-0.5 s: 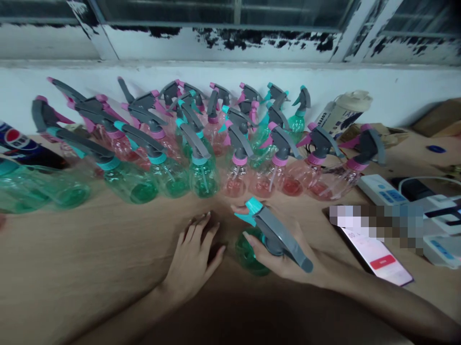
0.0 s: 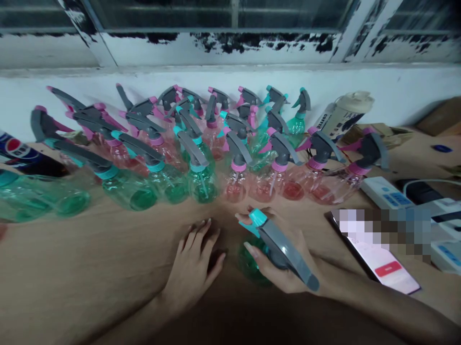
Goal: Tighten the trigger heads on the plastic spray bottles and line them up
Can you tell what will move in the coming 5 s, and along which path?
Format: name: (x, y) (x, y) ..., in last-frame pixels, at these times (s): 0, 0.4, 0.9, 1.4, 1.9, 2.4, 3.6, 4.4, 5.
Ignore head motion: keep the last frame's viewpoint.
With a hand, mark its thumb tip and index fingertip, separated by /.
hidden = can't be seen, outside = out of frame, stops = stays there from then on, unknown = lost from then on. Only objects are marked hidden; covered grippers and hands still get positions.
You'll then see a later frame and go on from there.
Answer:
green spray bottle with grey and teal trigger head: (267, 253) (266, 253) (267, 254) (265, 251) (265, 250) (269, 246) (213, 261) (64, 217) (77, 194)
left hand: (220, 252)/(221, 230) (221, 253)/(222, 228) (221, 253)/(222, 229) (221, 253)/(221, 228) (220, 252)/(219, 229) (222, 252)/(222, 231) (211, 286)/(202, 244) (74, 228)/(48, 215) (92, 200)/(59, 184)
right hand: (254, 248)/(244, 223) (253, 248)/(242, 222) (252, 251)/(248, 233) (251, 249)/(246, 218) (253, 246)/(243, 220) (254, 239)/(252, 219) (197, 317)/(204, 214) (211, 256)/(211, 249) (223, 267)/(224, 261)

